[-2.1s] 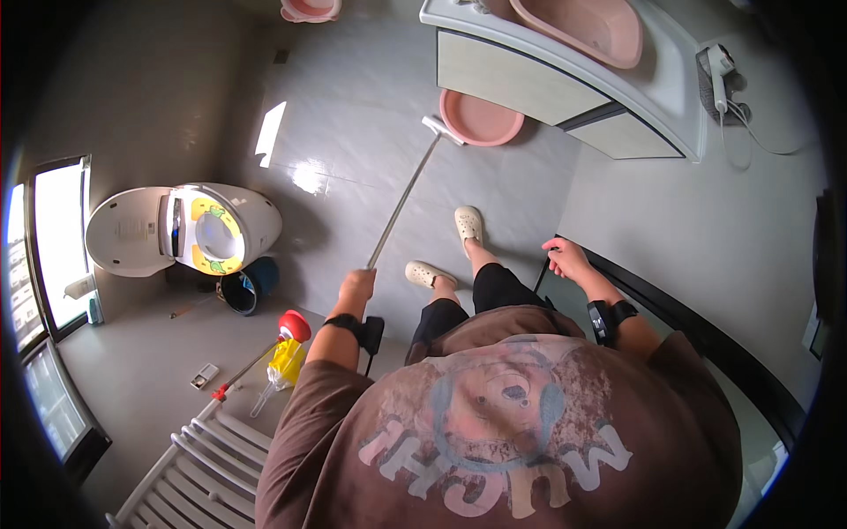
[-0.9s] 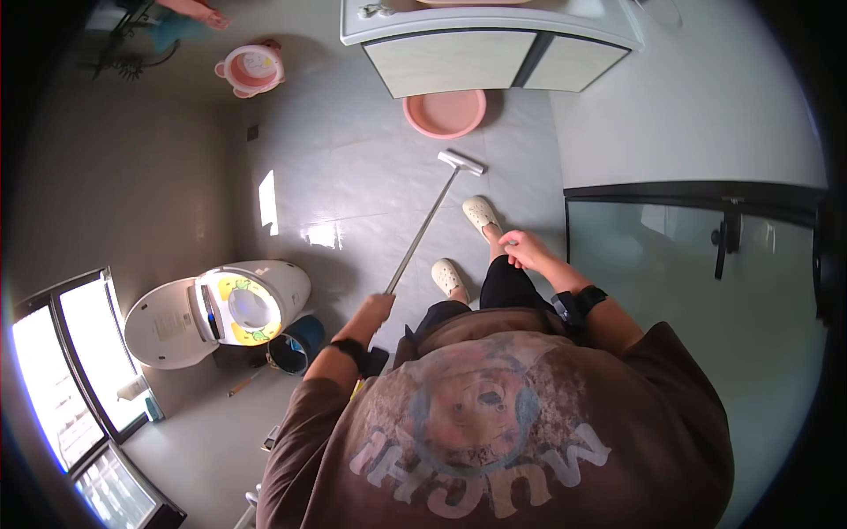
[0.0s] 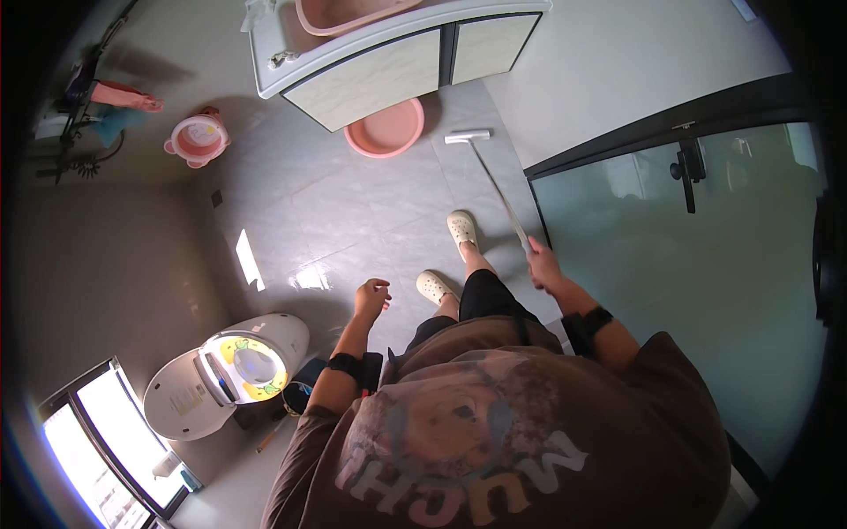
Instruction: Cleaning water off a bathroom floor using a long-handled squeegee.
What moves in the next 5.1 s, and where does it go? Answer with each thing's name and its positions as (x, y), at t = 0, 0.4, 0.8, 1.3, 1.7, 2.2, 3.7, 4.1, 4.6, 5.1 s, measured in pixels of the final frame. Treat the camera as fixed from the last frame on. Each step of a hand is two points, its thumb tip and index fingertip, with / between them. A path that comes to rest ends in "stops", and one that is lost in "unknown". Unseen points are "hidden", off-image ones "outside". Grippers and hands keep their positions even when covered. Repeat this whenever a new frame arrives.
long-handled white squeegee: (500, 193) (504, 172) (485, 105) (500, 175) (491, 181) (498, 176) (508, 167) (492, 185) (512, 246) (512, 250)
left hand: (385, 288)/(388, 284) (384, 285)/(389, 281) (387, 289)/(391, 286) (391, 280)/(394, 278) (386, 284)/(388, 282) (378, 296)/(380, 293) (376, 297)/(378, 294) (377, 305)/(379, 301) (378, 317)/(380, 313) (366, 324)/(368, 320)
right hand: (530, 252)/(529, 236) (538, 242)/(536, 228) (513, 148)/(510, 141) (552, 253)/(549, 234) (542, 254)/(539, 234) (535, 248)/(536, 233) (540, 234)/(537, 233) (539, 254)/(539, 237) (565, 311)/(566, 301) (561, 308)/(560, 296)

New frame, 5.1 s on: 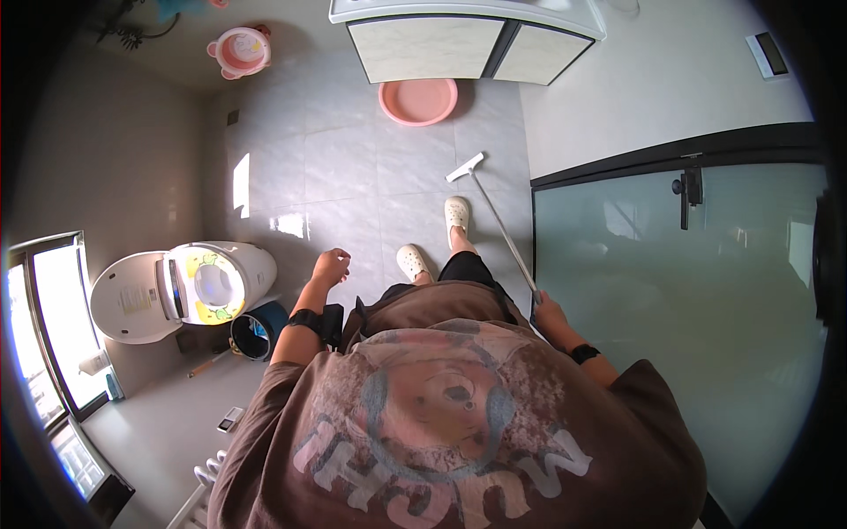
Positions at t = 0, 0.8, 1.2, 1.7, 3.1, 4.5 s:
long-handled white squeegee: (506, 234) (525, 258) (518, 266) (513, 259) (404, 194) (309, 190)
left hand: (346, 260)/(348, 258) (348, 264)/(351, 263) (342, 262)/(345, 260) (337, 272)/(341, 270) (355, 315)/(357, 313) (339, 313)/(341, 310)
right hand: (538, 303)/(539, 292) (533, 336)/(536, 331) (523, 342)/(526, 348) (531, 335)/(537, 331) (488, 192)/(463, 182) (373, 169)/(354, 171)

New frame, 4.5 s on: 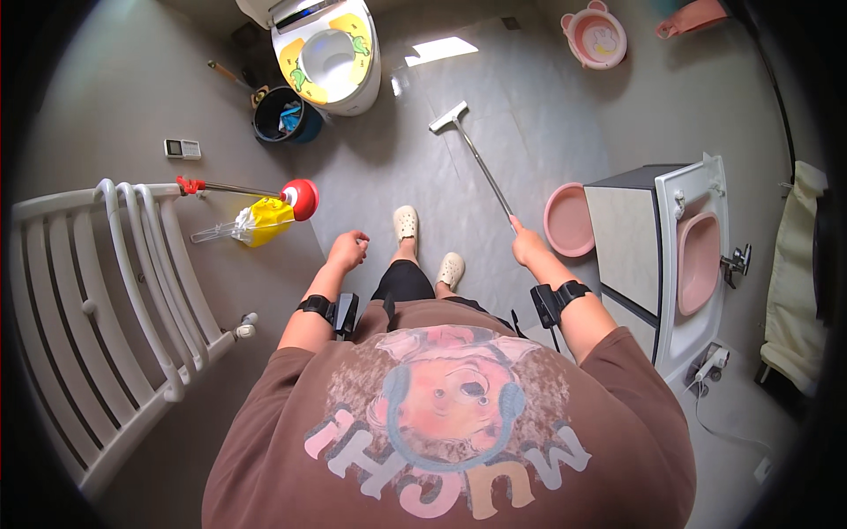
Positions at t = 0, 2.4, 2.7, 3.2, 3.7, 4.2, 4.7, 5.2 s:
long-handled white squeegee: (484, 171) (542, 151) (541, 161) (542, 163) (539, 153) (538, 146) (536, 152) (491, 166)
left hand: (365, 243)/(366, 241) (365, 183)/(366, 184) (370, 179)/(371, 179) (379, 173)/(381, 174) (376, 175)/(377, 175) (367, 187)/(368, 188) (366, 192)/(368, 193) (365, 202)/(367, 201)
right hand: (523, 241)/(514, 216) (545, 229)/(547, 205) (548, 241)/(551, 216) (550, 248)/(552, 220) (545, 235)/(549, 210) (539, 224)/(544, 199) (542, 234)/(547, 208) (543, 254)/(533, 221)

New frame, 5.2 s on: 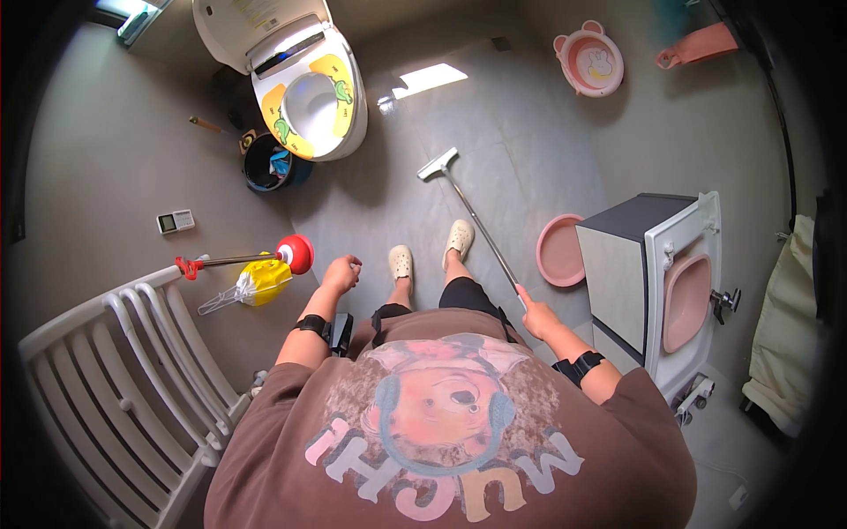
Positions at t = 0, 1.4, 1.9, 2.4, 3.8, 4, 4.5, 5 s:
long-handled white squeegee: (480, 229) (438, 164) (408, 160) (396, 146) (413, 76) (426, 67) (395, 96) (393, 84)
left hand: (358, 268)/(360, 266) (385, 246)/(388, 245) (413, 214)/(420, 218) (374, 201)/(367, 188) (361, 102)/(361, 100) (376, 89)/(378, 85) (332, 143)/(333, 135) (345, 135)/(337, 139)
right hand: (529, 316)/(521, 284) (469, 229)/(470, 201) (442, 234)/(435, 213) (544, 237)/(540, 226) (547, 238)/(545, 229) (543, 263)/(542, 254) (538, 286)/(538, 278) (547, 260)/(546, 250)

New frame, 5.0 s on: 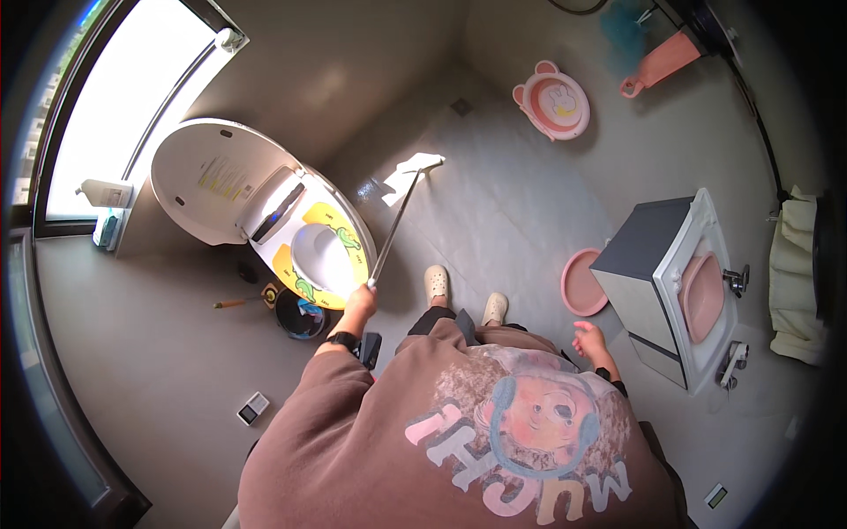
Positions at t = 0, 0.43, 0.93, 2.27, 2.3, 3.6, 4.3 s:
long-handled white squeegee: (396, 222) (359, 205) (356, 197) (412, 139) (418, 142) (533, 183) (570, 204)
left hand: (374, 289)/(366, 292) (369, 263)/(369, 275) (364, 265)/(360, 264) (399, 191)/(394, 211) (404, 193)/(399, 213) (509, 233)/(498, 234) (440, 230)/(439, 232)
right hand: (578, 335)/(575, 324) (580, 331)/(577, 320) (575, 330)/(573, 319) (596, 278)/(590, 271) (598, 278)/(592, 271) (523, 219)/(509, 229) (559, 234)/(564, 227)

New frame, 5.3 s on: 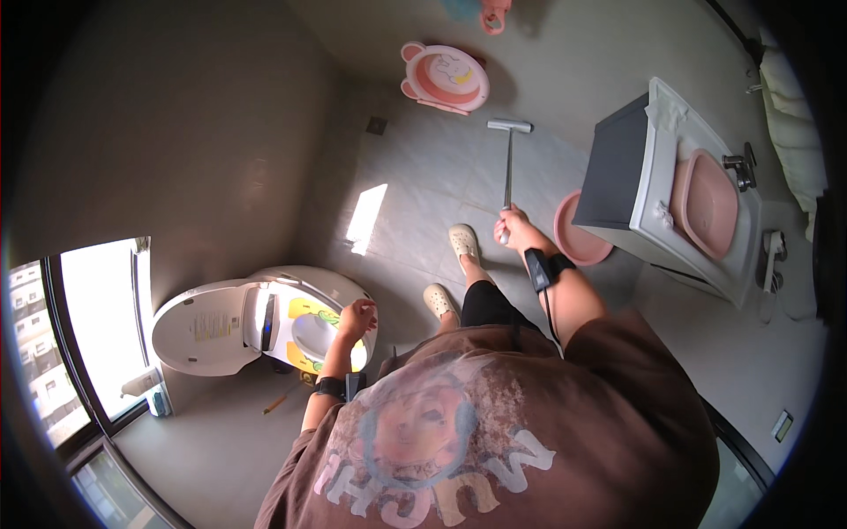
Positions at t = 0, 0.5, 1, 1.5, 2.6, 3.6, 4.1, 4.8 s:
long-handled white squeegee: (508, 180) (546, 205) (568, 222) (570, 223) (516, 252) (455, 231) (463, 212) (404, 180)
left hand: (372, 307)/(375, 305) (358, 310)/(360, 307) (360, 303)/(362, 301) (358, 296)/(360, 292) (364, 325)/(366, 322) (368, 343)/(371, 342) (373, 337)/(374, 336) (371, 296)/(373, 295)
right hand: (500, 212)/(504, 214) (548, 245)/(551, 249) (562, 256)/(565, 259) (568, 258)/(570, 265) (558, 318)/(557, 303) (531, 258)/(523, 249) (538, 239)/(535, 233) (466, 196)/(465, 198)

